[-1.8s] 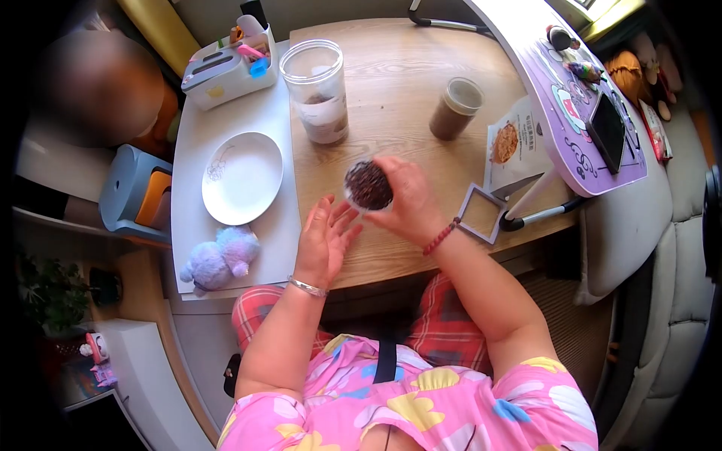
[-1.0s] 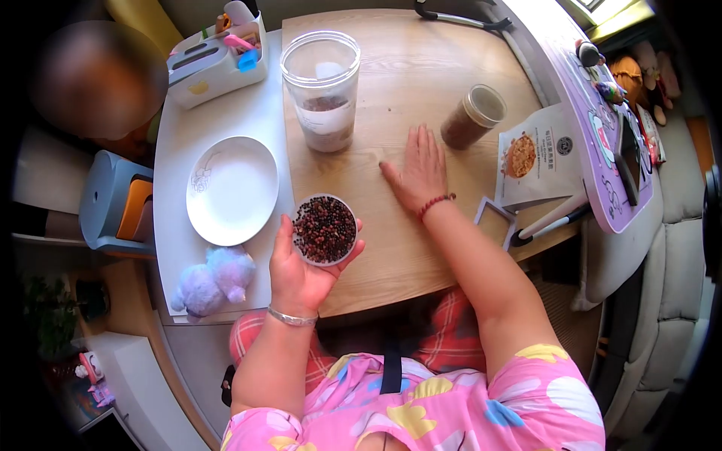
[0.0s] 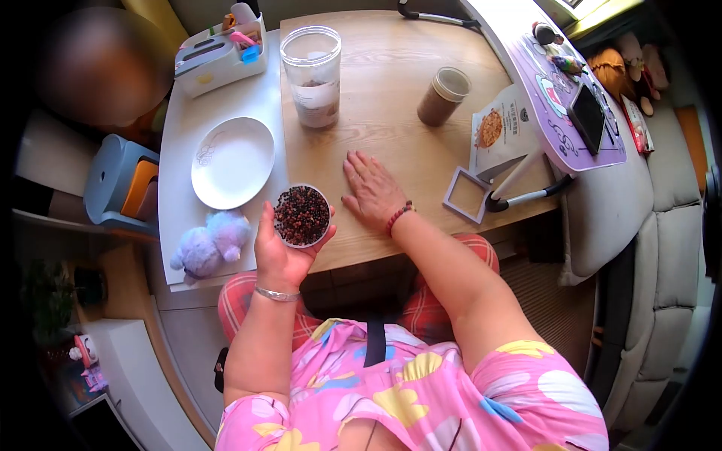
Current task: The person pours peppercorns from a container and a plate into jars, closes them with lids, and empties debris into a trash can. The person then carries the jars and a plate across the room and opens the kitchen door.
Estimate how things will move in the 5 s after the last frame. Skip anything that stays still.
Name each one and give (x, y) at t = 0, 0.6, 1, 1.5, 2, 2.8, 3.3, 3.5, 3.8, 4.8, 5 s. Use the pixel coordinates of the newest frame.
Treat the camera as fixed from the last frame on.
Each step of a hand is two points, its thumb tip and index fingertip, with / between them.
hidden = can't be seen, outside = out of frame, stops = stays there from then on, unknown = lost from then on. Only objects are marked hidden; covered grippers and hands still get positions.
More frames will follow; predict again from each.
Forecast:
round clear plastic jar lid: (302, 215) (314, 295) (323, 295) (329, 308) (331, 302) (335, 294) (335, 295) (337, 288) (333, 302) (272, 273) (265, 264)
left hand: (263, 202)/(301, 192) (282, 275)/(310, 274) (297, 274)/(319, 275) (301, 287)/(325, 289) unknown
right hand: (345, 197)/(349, 161) (373, 78)/(363, 76) (359, 95)/(353, 97) (381, 153)/(367, 151) (342, 155)/(341, 132) (350, 164)/(341, 160) (312, 273)/(303, 275) (321, 260)/(310, 256) (342, 261)/(329, 261) (389, 227)/(388, 227) (394, 235)/(390, 237)

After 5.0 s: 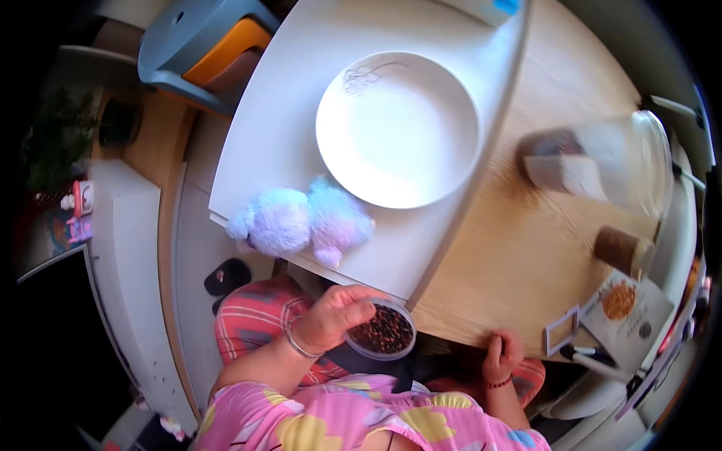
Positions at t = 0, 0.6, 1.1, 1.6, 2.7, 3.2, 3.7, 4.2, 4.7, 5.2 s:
round clear plastic jar lid: (380, 329) (370, 356) (222, 424) (94, 426) hidden hidden hidden outside outside outside
left hand: (366, 304)/(388, 297) (361, 336)/(384, 331) (197, 396)/(230, 397) (73, 392)/(89, 399) unknown
right hand: (497, 336)/(493, 335) (503, 322)/(498, 324) (484, 335)/(483, 334) outside/(509, 443) outside/(264, 441) (248, 268)/(272, 254) (76, 309)/(79, 302) (98, 367)/(102, 360) (106, 332)/(103, 330) (135, 413)/(136, 411)

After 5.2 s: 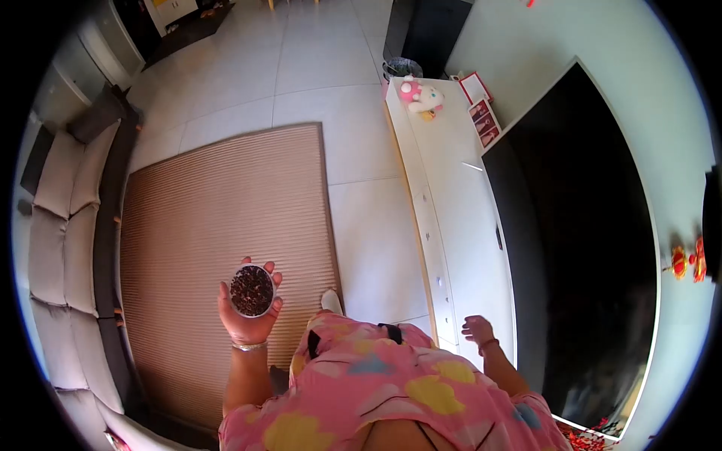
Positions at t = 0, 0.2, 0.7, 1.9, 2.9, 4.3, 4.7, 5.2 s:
round clear plastic jar lid: (252, 290) (239, 210) (277, 86) (383, 32) (406, 53) (406, 35) (411, 35) (413, 33)
left hand: (224, 284)/(251, 260) (215, 196)/(244, 183) (259, 75)/(281, 75) (379, 25)/(389, 31) (404, 58)/(408, 50) (409, 31)/(410, 37) (412, 35)/(414, 38) (413, 35)/(417, 34)
right hand: (467, 321)/(465, 319) (449, 320)/(448, 319) (456, 223)/(459, 226) (424, 82)/(423, 85) (399, 78)/(397, 83) (403, 42)/(404, 39) (405, 38)/(406, 39) (409, 40)/(408, 40)

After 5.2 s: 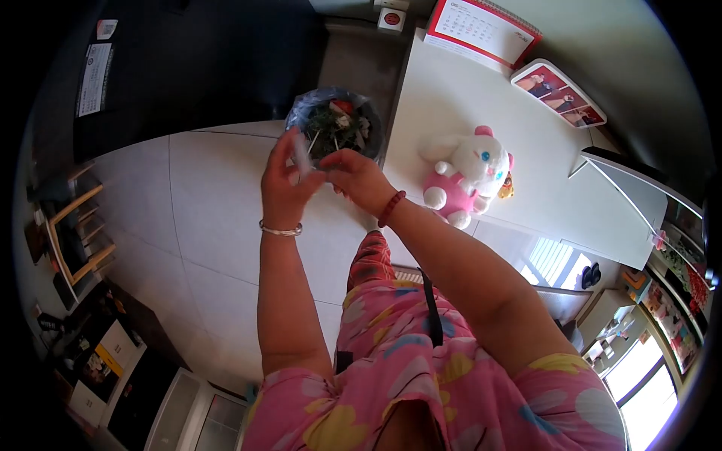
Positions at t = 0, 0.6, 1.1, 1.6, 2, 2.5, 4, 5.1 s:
left hand: (323, 171)/(292, 129) (298, 175)/(289, 136) (316, 182)/(293, 134) (297, 175)/(289, 130) (303, 162)/(307, 141) (303, 150)/(308, 141) (283, 139)/(314, 129) (297, 139)/(309, 135)
right hand: (329, 178)/(320, 171) (316, 177)/(305, 159) (321, 174)/(310, 163) (321, 175)/(314, 165) (326, 179)/(316, 178) (326, 178)/(314, 177) (319, 169)/(319, 170) (315, 172)/(311, 169)

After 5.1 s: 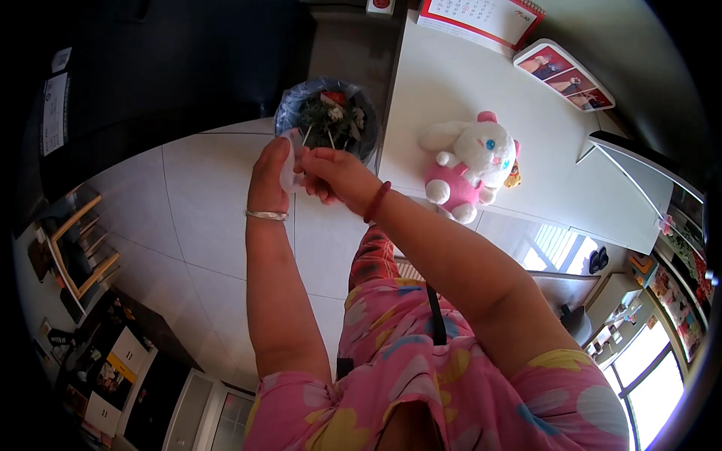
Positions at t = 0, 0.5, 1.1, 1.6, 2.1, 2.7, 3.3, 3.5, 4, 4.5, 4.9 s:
round clear plastic jar lid: (291, 160) (309, 176) (290, 202) (448, 285) (589, 299) (629, 314) (643, 344) (646, 341) (634, 353) (643, 344) (638, 350)
left hand: (280, 141)/(295, 133) (275, 167)/(306, 137) (302, 208)/(295, 182) (468, 290)/(454, 255) (613, 292)/(594, 284) (637, 308)/(633, 310) (649, 334)/(647, 331) (650, 334)/(647, 334) (649, 322)/(647, 324) (666, 289)/(665, 290) (663, 300)/(663, 300)
right hand: (302, 176)/(298, 172) (332, 129)/(312, 130) (663, 354)/(669, 285) (601, 413)/(599, 408) (593, 409)/(594, 405) (580, 404)/(584, 403) (639, 352)/(649, 348) (643, 346)/(650, 340) (634, 353)/(636, 352) (645, 340)/(642, 344) (641, 346)/(636, 352)

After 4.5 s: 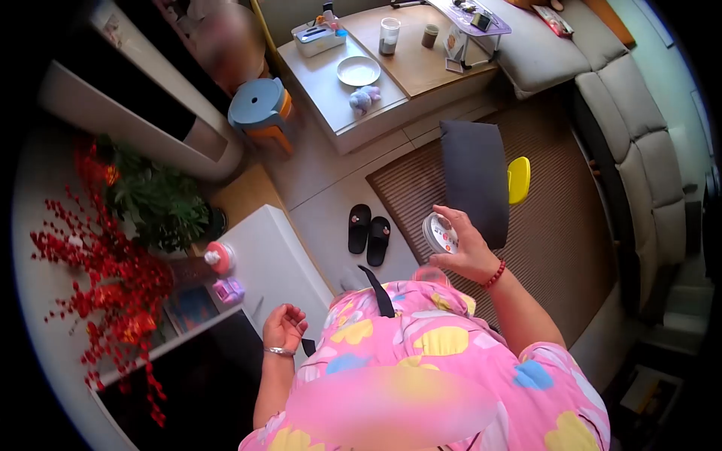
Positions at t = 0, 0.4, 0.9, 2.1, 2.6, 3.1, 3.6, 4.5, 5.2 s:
round clear plastic jar lid: (441, 233) (455, 175) (445, 48) (385, 21) (386, 24) (395, 14) outside outside outside
tall clear plastic jar with peppercorns: (388, 36) (388, 36) (388, 36) (384, 35) (383, 38) (387, 35) (397, 22) (394, 23) (391, 32)
left hand: (282, 306)/(287, 309) (269, 225)/(272, 228) (309, 139)/(313, 141) (347, 87)/(350, 88) (347, 89)/(350, 91) (373, 52)/(358, 47) (395, 17)/(377, 1) (397, 5)/(385, 11) (389, 9)/(393, 14)
right hand: (433, 263)/(439, 208) (441, 196)/(457, 150) (439, 60)/(443, 37) (385, 28)/(383, 15) (387, 30)/(383, 19) (394, 21)/(387, 8) outside outside outside

